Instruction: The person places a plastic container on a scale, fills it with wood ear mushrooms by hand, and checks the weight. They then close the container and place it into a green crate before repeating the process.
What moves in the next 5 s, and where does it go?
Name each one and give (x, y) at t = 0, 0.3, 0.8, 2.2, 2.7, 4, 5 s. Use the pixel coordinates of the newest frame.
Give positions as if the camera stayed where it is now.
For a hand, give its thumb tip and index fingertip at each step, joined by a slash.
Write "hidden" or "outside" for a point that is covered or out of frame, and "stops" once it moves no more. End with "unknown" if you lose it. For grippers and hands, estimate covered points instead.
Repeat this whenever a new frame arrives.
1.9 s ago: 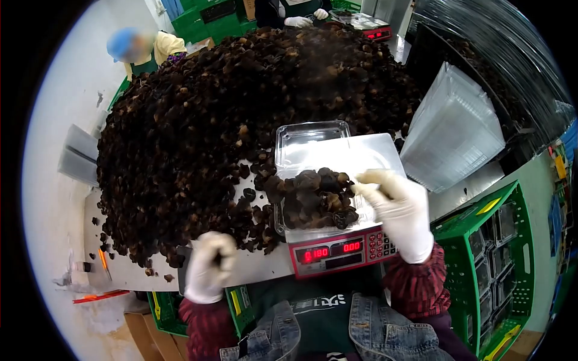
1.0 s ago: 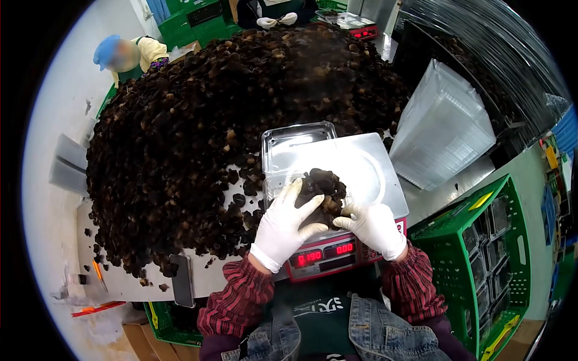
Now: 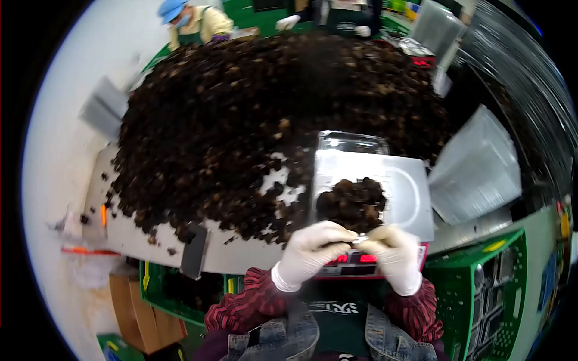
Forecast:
clear plastic clamshell container: (350, 185) (350, 185) (350, 185) (354, 208) (380, 219) hidden hidden
left hand: (340, 250)/(345, 235) (166, 260)/(163, 251) (269, 205)/(275, 198) (314, 219)/(317, 204) (334, 244)/(329, 219) (256, 210)/(240, 193) (261, 202)/(256, 176)
right hand: (368, 239)/(372, 239) (427, 210)/(420, 223) (423, 224)/(416, 231) (407, 224)/(397, 214) (413, 249)/(416, 227) (515, 160)/(516, 158) (533, 161)/(525, 163)

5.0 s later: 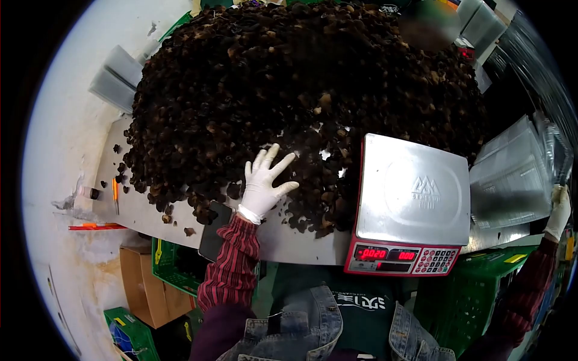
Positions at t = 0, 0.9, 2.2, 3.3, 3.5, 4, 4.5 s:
clear plastic clamshell container: (553, 153) (411, 184) (402, 177) stops
handful of wood ear mushrooms: hidden (293, 170) (411, 200) (411, 200) hidden hidden hidden
handful of wood ear mushrooms: hidden hidden (304, 146) (372, 157) (412, 194) (419, 201) hidden
left hand: (299, 186)/(294, 156) (306, 173)/(306, 166) (312, 150)/(316, 144) (393, 166)/(397, 156) (408, 218)/(416, 201) (382, 234)/(390, 224) (178, 241)/(171, 229)
right hand: (563, 186)/(556, 185) (439, 221)/(442, 212) (426, 137)/(433, 136) (401, 200)/(406, 200) (455, 198)/(456, 196) (411, 244)/(413, 229) (415, 129)/(422, 124)

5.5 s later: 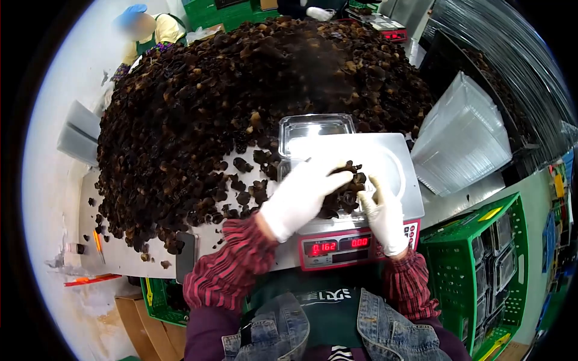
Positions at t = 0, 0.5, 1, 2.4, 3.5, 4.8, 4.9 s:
clear plastic clamshell container: (318, 170) (323, 173) (323, 189) (492, 261) hidden hidden hidden
clear plastic clamshell container: hidden hidden hidden hidden hidden (375, 132) (345, 164)
left hand: (321, 185)/(345, 175) (264, 149)/(268, 137) (267, 161)/(286, 151) (250, 201)/(251, 192) (262, 193)/(260, 166) (248, 196)/(247, 191) (226, 203)/(224, 197)
right hand: (364, 193)/(372, 173) (397, 195)/(399, 183) (398, 198)/(394, 185) (495, 291)/(494, 289) (497, 136)/(502, 143) (398, 194)/(392, 186) (359, 223)/(358, 219)

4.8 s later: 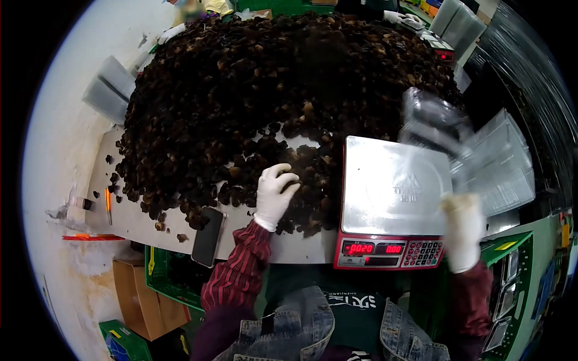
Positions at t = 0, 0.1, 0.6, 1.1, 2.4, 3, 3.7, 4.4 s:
clear plastic clamshell container: (438, 149) (402, 172) (398, 179) (398, 179) (398, 179) (398, 179) (400, 179) (372, 171)
handful of wood ear mushrooms: hidden hidden hidden hidden hidden hidden (290, 178) (383, 193)
left hand: (296, 184)/(296, 178) (273, 187)/(272, 180) (190, 221)/(185, 207) (291, 158)/(296, 151) (151, 251)/(143, 236) (319, 207)/(327, 198) (292, 176)/(291, 166) (393, 207)/(400, 194)
right hand: (447, 209)/(445, 201) (404, 231)/(405, 226) (420, 246)/(423, 242) outside (464, 241)/(452, 235) (464, 238)/(454, 240) (431, 208)/(430, 203) (412, 191)/(409, 185)

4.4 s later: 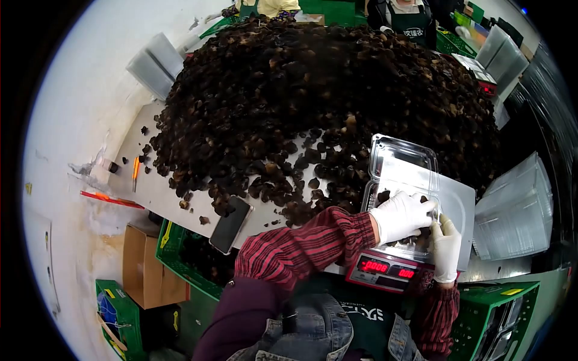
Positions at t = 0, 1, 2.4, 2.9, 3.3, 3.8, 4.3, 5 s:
clear plastic clamshell container: (402, 194) (405, 199) (405, 199) (405, 199) (405, 199) (413, 192) (399, 221) hidden
left hand: (415, 232)/(424, 221) (305, 160)/(302, 157) (341, 183)/(346, 169) (333, 166)/(334, 162) (377, 220)/(390, 217) (388, 150)/(376, 120) (365, 239)/(361, 226) (385, 238)/(390, 233)
right hand: (436, 220)/(434, 213) (443, 233)/(445, 228) (460, 227)/(462, 217) (463, 249)/(464, 243) (452, 248)/(452, 242) (440, 223)/(442, 211) (431, 252)/(432, 235) unknown

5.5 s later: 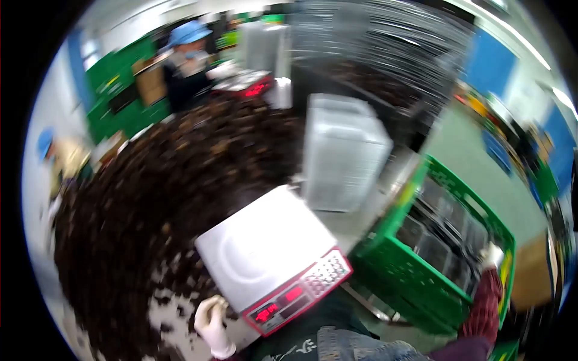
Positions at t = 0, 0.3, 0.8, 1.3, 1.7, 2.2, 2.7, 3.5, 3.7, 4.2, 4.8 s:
clear plastic clamshell container: hidden hidden hidden hidden hidden hidden hidden hidden (358, 99) (233, 244) (240, 251)
left hand: (219, 305)/(219, 302) (193, 277)/(191, 271) (199, 291)/(194, 278) (190, 254)/(190, 241) (149, 288)/(144, 274) outside (196, 283)/(199, 266) (184, 282)/(179, 266) (197, 307)/(192, 294) (200, 313)/(179, 298) (173, 297)/(171, 293)
right hand: (487, 243)/(485, 249) (455, 162)/(452, 162) (350, 133)/(360, 136) (350, 132)/(361, 137) (359, 134)/(369, 139) (363, 124)/(366, 130) (359, 129)/(371, 138) (372, 115)/(374, 128) (386, 108)/(379, 113) (261, 284)/(257, 283) (279, 259)/(283, 246)

